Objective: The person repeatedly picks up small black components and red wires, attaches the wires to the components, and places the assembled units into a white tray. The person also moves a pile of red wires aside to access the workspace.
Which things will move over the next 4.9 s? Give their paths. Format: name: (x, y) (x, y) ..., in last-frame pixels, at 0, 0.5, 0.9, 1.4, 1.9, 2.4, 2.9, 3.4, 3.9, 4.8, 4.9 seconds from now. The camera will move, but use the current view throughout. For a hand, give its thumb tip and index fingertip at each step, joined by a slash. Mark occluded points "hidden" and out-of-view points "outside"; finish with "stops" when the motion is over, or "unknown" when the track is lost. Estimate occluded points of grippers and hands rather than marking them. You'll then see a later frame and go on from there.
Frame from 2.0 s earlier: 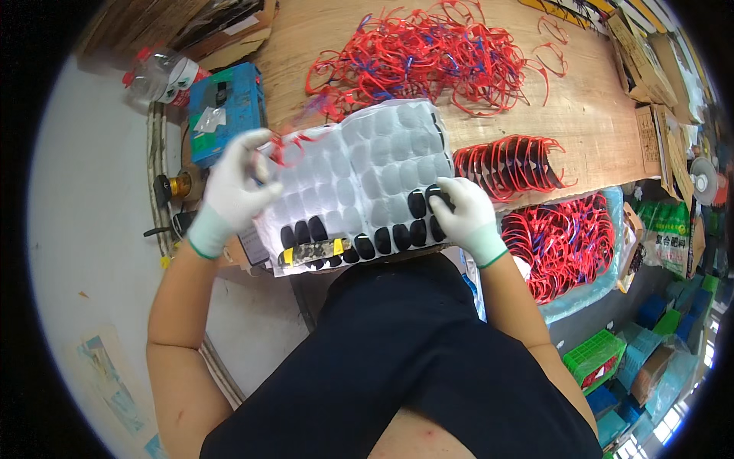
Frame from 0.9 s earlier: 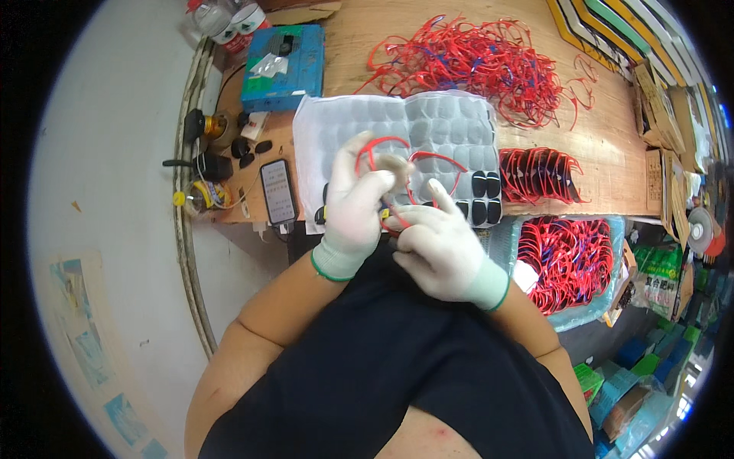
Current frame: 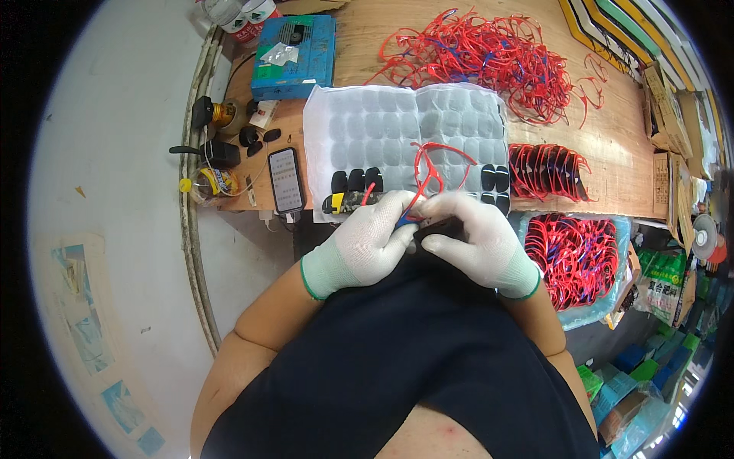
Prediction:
red and blue sunglasses frame: (416, 207) (410, 195) (387, 233) (432, 212) (423, 211) (433, 212) (467, 242) (463, 218) (450, 233) (481, 203) (464, 200)
black sunglass lens: (439, 228) (426, 210) (392, 244) (440, 219) (430, 218) (437, 219) (450, 223) (463, 228) (447, 243) hidden hidden
black sunglass lens: (374, 179) (374, 179) (374, 179) (374, 179) (374, 179) (374, 179) (374, 179) (374, 179) (374, 179) (415, 180) (446, 206)
left hand: (412, 229)/(423, 207) (408, 221)/(412, 217) (375, 264)/(384, 257) (423, 237)/(434, 233) (413, 228)/(417, 231) (432, 238)/(442, 212) (444, 268)/(463, 251) (448, 250)/(462, 214) (422, 260)/(440, 237) (406, 168)/(407, 170) (440, 194)/(438, 188)
right hand: (429, 237)/(425, 217) (443, 197)/(437, 192) (406, 229)/(400, 247) (461, 211)/(445, 216) (447, 207)/(437, 222) (446, 226)/(438, 236) (461, 255)/(450, 260) (462, 236)/(453, 239) (444, 253)/(454, 212) (468, 238)/(469, 203) (455, 234)/(454, 203)

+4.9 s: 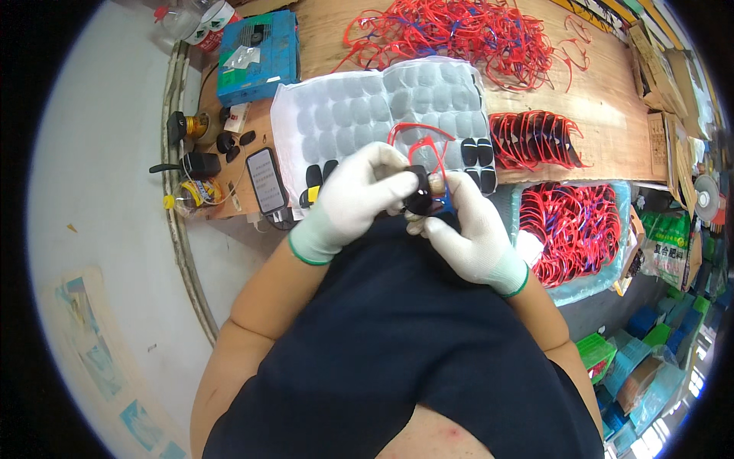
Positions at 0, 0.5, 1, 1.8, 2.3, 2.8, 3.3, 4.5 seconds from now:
red and blue sunglasses frame: (436, 181) (414, 177) (413, 183) (410, 208) (425, 182) (429, 181) (431, 189) (561, 134)
black sunglass lens: (417, 189) (420, 195) (415, 198) (410, 220) (421, 186) (422, 183) (413, 194) hidden
left hand: (409, 178)/(408, 171) (398, 184)/(421, 184) (396, 188)/(407, 187) (390, 208)/(399, 209) (414, 214)/(420, 210) (415, 207)/(412, 212) (400, 200)/(412, 187) (369, 165)/(390, 143)
right hand: (430, 219)/(425, 185) (435, 211)/(417, 215) (432, 212)/(416, 208) (423, 241)/(428, 231) (430, 216)/(423, 207) (427, 213)/(424, 205) (430, 223)/(434, 202) (555, 130)/(552, 130)

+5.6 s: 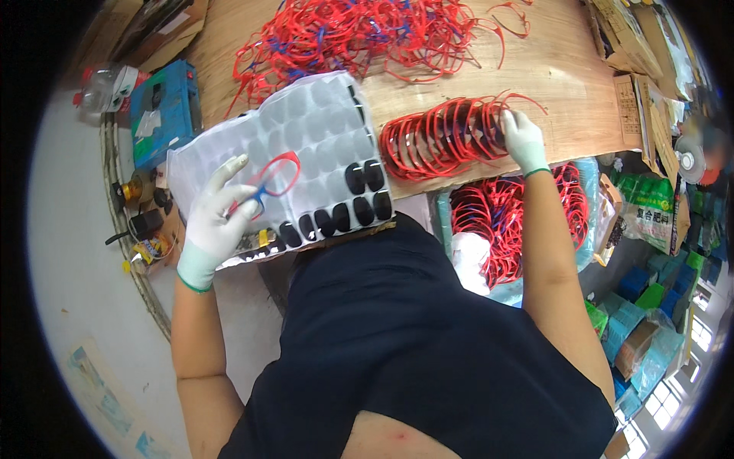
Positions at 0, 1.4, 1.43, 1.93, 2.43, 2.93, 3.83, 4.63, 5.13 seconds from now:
red and blue sunglasses frame: (262, 190) (270, 261) (272, 260) (269, 252) (264, 280) (242, 283) (252, 281) (293, 246) (235, 279)
black sunglass lens: (374, 176) (280, 266) (281, 265) (288, 249) (279, 277) (248, 286) hidden hidden hidden
black sunglass lens: (220, 232) (220, 232) (220, 232) (220, 232) (220, 232) (220, 232) (227, 222) (270, 270) (237, 300)
left hand: (246, 209)/(252, 198) (259, 291)/(267, 283) (259, 292)/(267, 285) (264, 280)/(286, 273) (259, 308)/(264, 303) (234, 315)/(236, 285) (233, 220)/(217, 220) (254, 267)/(262, 259) (224, 289)/(234, 278)
right hand: (506, 116)/(510, 112) (278, 274)/(278, 249) (279, 269)/(279, 245) (284, 245)/(280, 258) (271, 271)/(272, 282) (245, 298)/(249, 300) (278, 317)/(270, 297) (285, 284)/(281, 264) outside

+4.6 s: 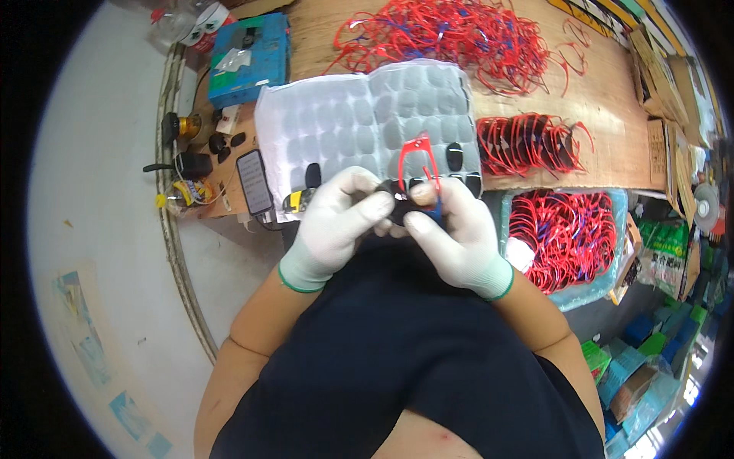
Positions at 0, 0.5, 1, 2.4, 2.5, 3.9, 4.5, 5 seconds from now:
red and blue sunglasses frame: (427, 184) (340, 210) (346, 209) (382, 196) (382, 204) (372, 236) (588, 136) (567, 132)
black sunglass lens: (396, 203) (341, 231) (347, 238) (379, 214) (378, 220) (361, 236) hidden hidden
left hand: (378, 196)/(383, 193) (330, 215)/(346, 206) (325, 220)/(346, 214) (354, 199)/(381, 192) (359, 200)/(377, 200) (343, 238)/(385, 210) (472, 203)/(477, 196) (474, 199)/(477, 191)
right hand: (407, 221)/(405, 202) outside/(371, 454) (348, 451)/(336, 446) (400, 231)/(389, 235) (400, 231)/(394, 237) (385, 283)/(366, 247) (575, 129)/(583, 134) (561, 139)/(565, 136)

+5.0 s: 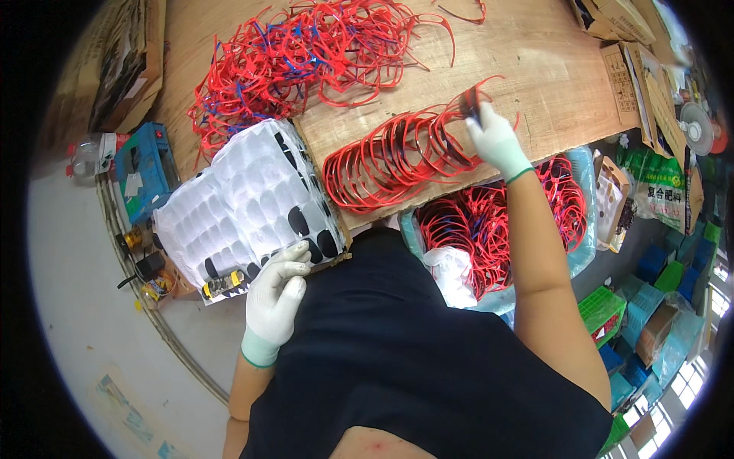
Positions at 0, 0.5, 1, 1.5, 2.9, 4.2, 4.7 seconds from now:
red and blue sunglasses frame: (474, 107) (454, 129) (445, 132) hidden hidden hidden hidden
nested row of red sunglasses: (401, 157) (399, 157) (391, 158) (375, 159) (389, 162) (375, 171) (375, 171)
left hand: (298, 283)/(306, 269) (299, 285)/(306, 274) (297, 287)/(305, 275) (412, 193)/(401, 129) (419, 180)/(390, 118) (216, 331)/(216, 314) (197, 281)/(200, 262)
right hand: (464, 121)/(474, 112) (443, 158)/(455, 132) (421, 148)/(436, 125) (403, 142)/(418, 121) (421, 138)/(422, 141) (291, 216)/(303, 202) (308, 214)/(304, 204)

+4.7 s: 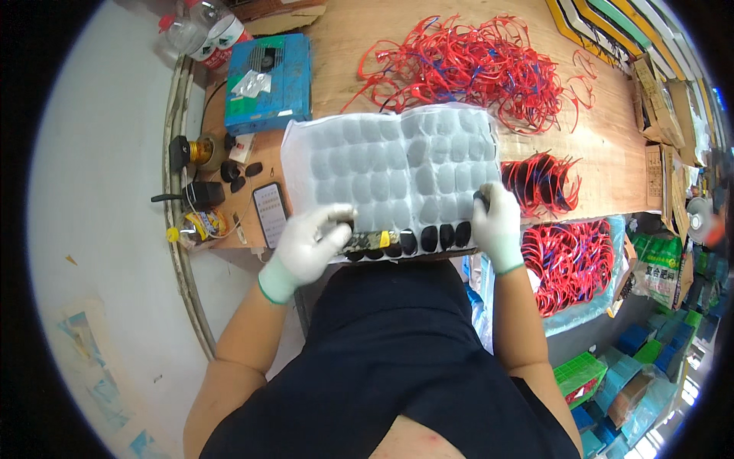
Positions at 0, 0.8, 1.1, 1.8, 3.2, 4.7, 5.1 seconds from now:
red and blue sunglasses frame: hidden hidden hidden (395, 291) (404, 265) (455, 255) (447, 256)
black sunglass lens: (481, 201) (548, 202) (492, 212) (408, 313) (407, 283) (448, 288) hidden
black sunglass lens: (344, 220) (344, 220) (344, 220) (344, 220) (344, 220) (340, 209) (374, 229)
left hand: (342, 227)/(348, 207) (379, 59)/(355, 51) (353, 56)/(330, 16) (385, 319)/(397, 308) (399, 288)/(404, 278) (347, 211)/(325, 208) (366, 231)/(361, 216)
right hand: (482, 200)/(484, 190) (538, 205)/(548, 187) (488, 216)/(498, 192) (413, 311)/(421, 289) (423, 284)/(413, 282) (442, 300)/(450, 244) (434, 290)/(434, 259)

